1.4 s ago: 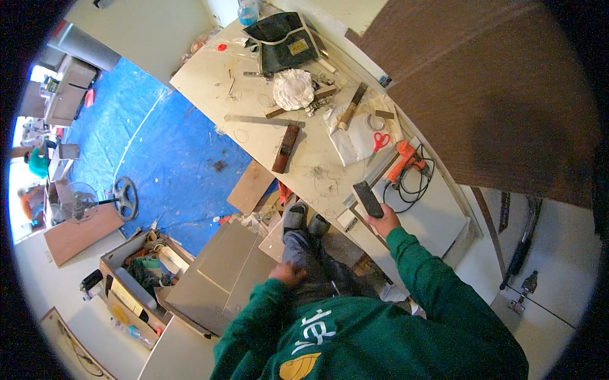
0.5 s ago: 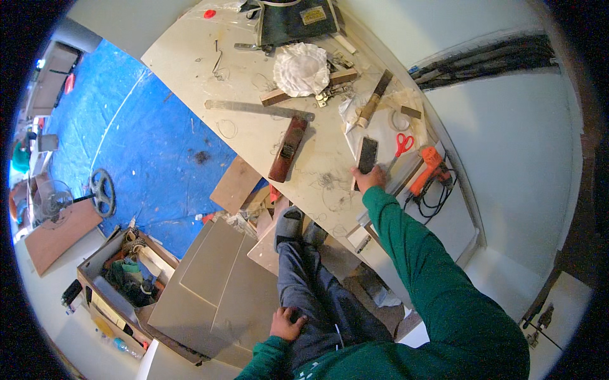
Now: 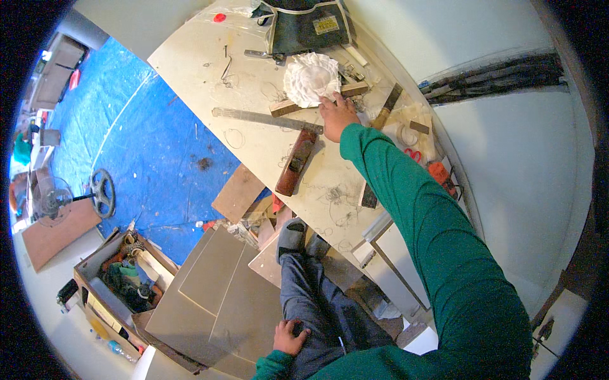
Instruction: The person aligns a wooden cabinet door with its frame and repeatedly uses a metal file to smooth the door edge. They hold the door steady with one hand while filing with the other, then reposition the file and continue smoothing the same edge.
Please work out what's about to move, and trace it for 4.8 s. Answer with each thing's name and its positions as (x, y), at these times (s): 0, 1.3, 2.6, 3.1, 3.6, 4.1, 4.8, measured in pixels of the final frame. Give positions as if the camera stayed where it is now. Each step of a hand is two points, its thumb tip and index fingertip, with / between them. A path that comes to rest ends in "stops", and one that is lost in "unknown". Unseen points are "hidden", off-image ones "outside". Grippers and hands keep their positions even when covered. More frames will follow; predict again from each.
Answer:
crumpled white rag: (311, 79) (356, 65) (352, 84) (357, 105) stops
steel ruler: (267, 120) (267, 120) (267, 120) (269, 119) (266, 116) (268, 194) (407, 375)
small brown sandpaper piece: (356, 88) (371, 73) (301, 66) (301, 66) (301, 66) (301, 66) hidden
left hand: (308, 331)/(297, 322) (307, 330)/(297, 323) (291, 293)/(287, 289) (259, 118)/(259, 105) (258, 117)/(254, 114) (266, 228)/(259, 234) (368, 366)/(358, 365)
right hand: (329, 123)/(323, 106) (387, 61)/(390, 61) (344, 72)/(362, 52) (333, 301)/(332, 287) (349, 302)/(350, 295) (365, 310)/(370, 310) outside

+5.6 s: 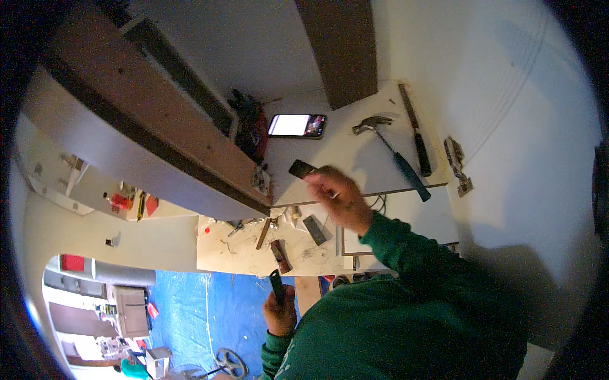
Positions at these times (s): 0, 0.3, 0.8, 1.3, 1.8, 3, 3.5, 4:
steel ruler: (277, 287) (274, 277) (264, 240) (205, 278) (105, 338) hidden (27, 201) (86, 226)
left hand: (289, 289)/(289, 292) (299, 285)/(284, 269) (365, 323)/(371, 292) (351, 313)/(363, 282) (255, 288)/(259, 237) unknown
right hand: (309, 190)/(309, 183) (341, 158)/(344, 152) (338, 159)/(342, 154) (335, 161)/(338, 153) (338, 158)/(340, 153) (334, 158)/(338, 153) (337, 153)/(342, 146) (235, 215)/(228, 151)

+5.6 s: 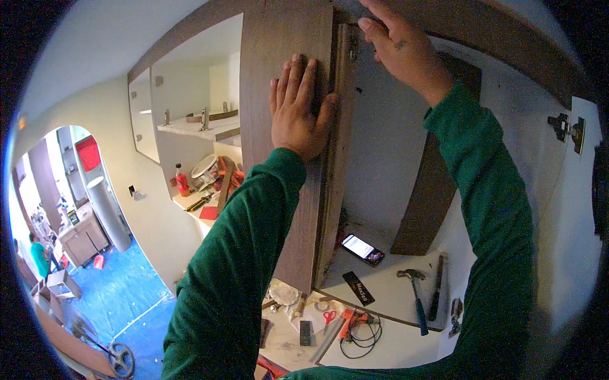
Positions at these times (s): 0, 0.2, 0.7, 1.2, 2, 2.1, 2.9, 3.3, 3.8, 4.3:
steel ruler: (350, 7) (355, 5) (298, 35) (243, 3) (242, 3) (242, 1) (241, 19) outside outside outside
left hand: (332, 96)/(311, 61) (338, 94)/(316, 59) (336, 91)/(330, 38) (289, 5)/(257, 7) (242, 13)/(222, 4) (244, 15)/(221, 6) outside/(230, 3) outside outside outside
right hand: (363, 23)/(368, 12) (357, 16)/(365, 18) (343, 49)/(359, 64) (315, 4)/(332, 17) (360, 5)/(365, 4) (359, 5)/(363, 2) outside/(369, 5) (346, 18)/(361, 19) (350, 8)/outside (356, 16)/(356, 10)

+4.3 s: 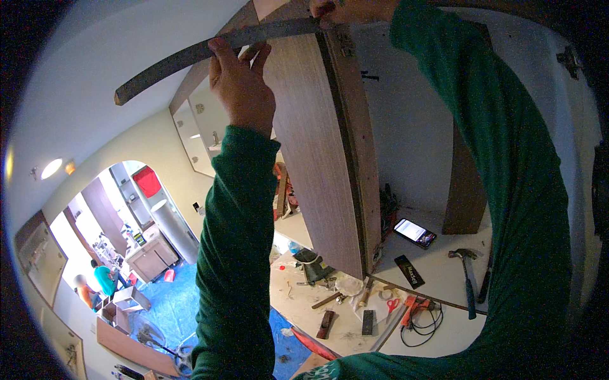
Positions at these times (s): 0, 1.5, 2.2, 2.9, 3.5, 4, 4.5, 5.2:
steel ruler: (217, 45) (238, 76) (298, 49) (242, 104) (285, 6) (243, 80) (291, 28) (280, 6)
left hand: (213, 42)/(236, 39) (291, 66)/(278, 66) (289, 60)/(290, 55) (297, 93)/(306, 86) (280, 12)/(285, 7) (313, 65)/(292, 66) (293, 35)/(284, 31) (277, 17)/(281, 10)
right hand: (329, 22)/(328, 16) (325, 33)/(338, 24) outside outside outside outside stops

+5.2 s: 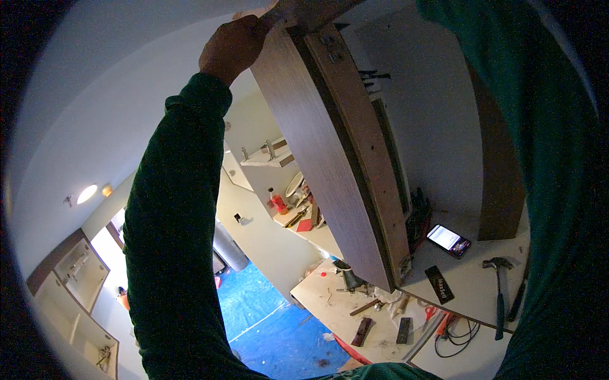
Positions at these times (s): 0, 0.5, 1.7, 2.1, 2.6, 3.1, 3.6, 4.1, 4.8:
steel ruler: (265, 22) (252, 129) (268, 78) (264, 39) (249, 133) (209, 79) (247, 139) (218, 81) (269, 120)
left hand: (264, 34)/(267, 26) (320, 103)/(300, 105) (300, 64)/(289, 65) (280, 37)/(282, 28) (324, 102)/(303, 106) (284, 32)/(274, 37) (322, 109)/(305, 111) (289, 36)/(283, 35) (325, 102)/(309, 103)

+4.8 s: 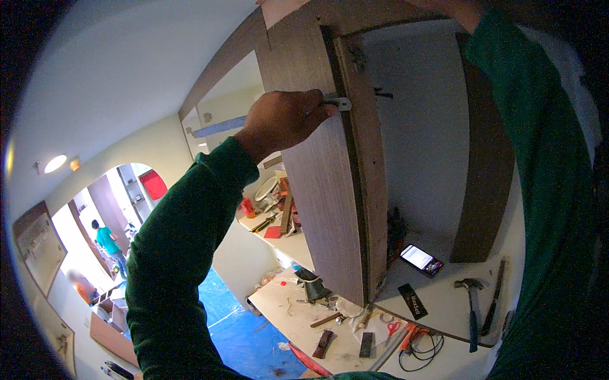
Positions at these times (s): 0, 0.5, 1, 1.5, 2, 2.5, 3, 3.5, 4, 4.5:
steel ruler: (262, 117) (275, 115) (272, 124) (235, 55) (266, 90) (254, 61) (258, 64) (269, 109) (232, 51) (252, 126)
left hand: (327, 110)/(307, 108) (330, 113)/(318, 103) (340, 120)/(326, 111) (315, 48)/(311, 41) (328, 74)/(317, 69) (309, 34)/(300, 30) (317, 32)/(306, 34) (338, 103)/(325, 94) (302, 24)/(295, 21) (334, 121)/(318, 118)

